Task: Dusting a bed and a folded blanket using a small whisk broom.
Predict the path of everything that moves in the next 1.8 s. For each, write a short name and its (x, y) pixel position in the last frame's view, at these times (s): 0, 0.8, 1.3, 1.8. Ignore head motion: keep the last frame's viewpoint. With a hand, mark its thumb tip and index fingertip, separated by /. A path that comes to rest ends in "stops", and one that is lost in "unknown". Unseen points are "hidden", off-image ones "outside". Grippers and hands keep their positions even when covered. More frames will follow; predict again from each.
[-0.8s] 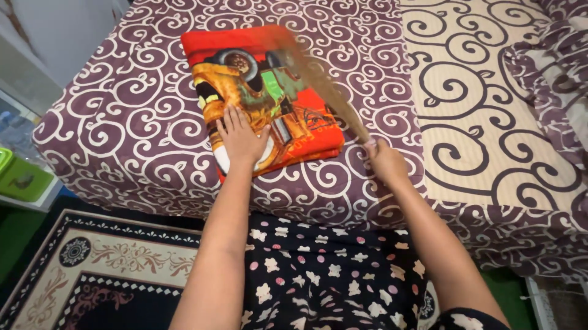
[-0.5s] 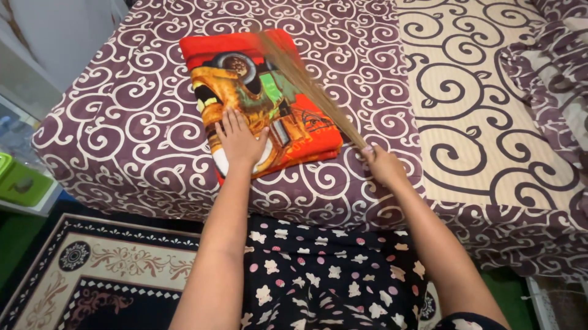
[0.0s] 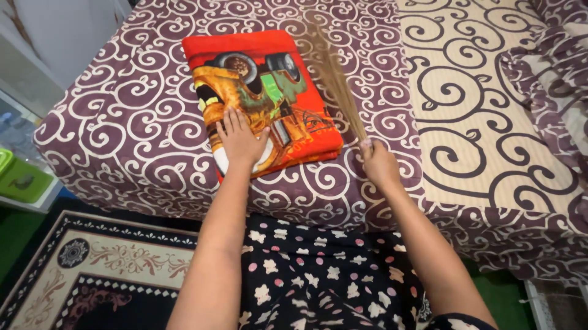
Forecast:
small brown whisk broom: (340, 90) (332, 86) (301, 90) (325, 75)
left hand: (267, 128)/(235, 109) (229, 124)/(213, 112) stops
right hand: (363, 142)/(369, 144) (362, 148)/(371, 154) (353, 137)/(360, 141) (352, 112)/(362, 119)

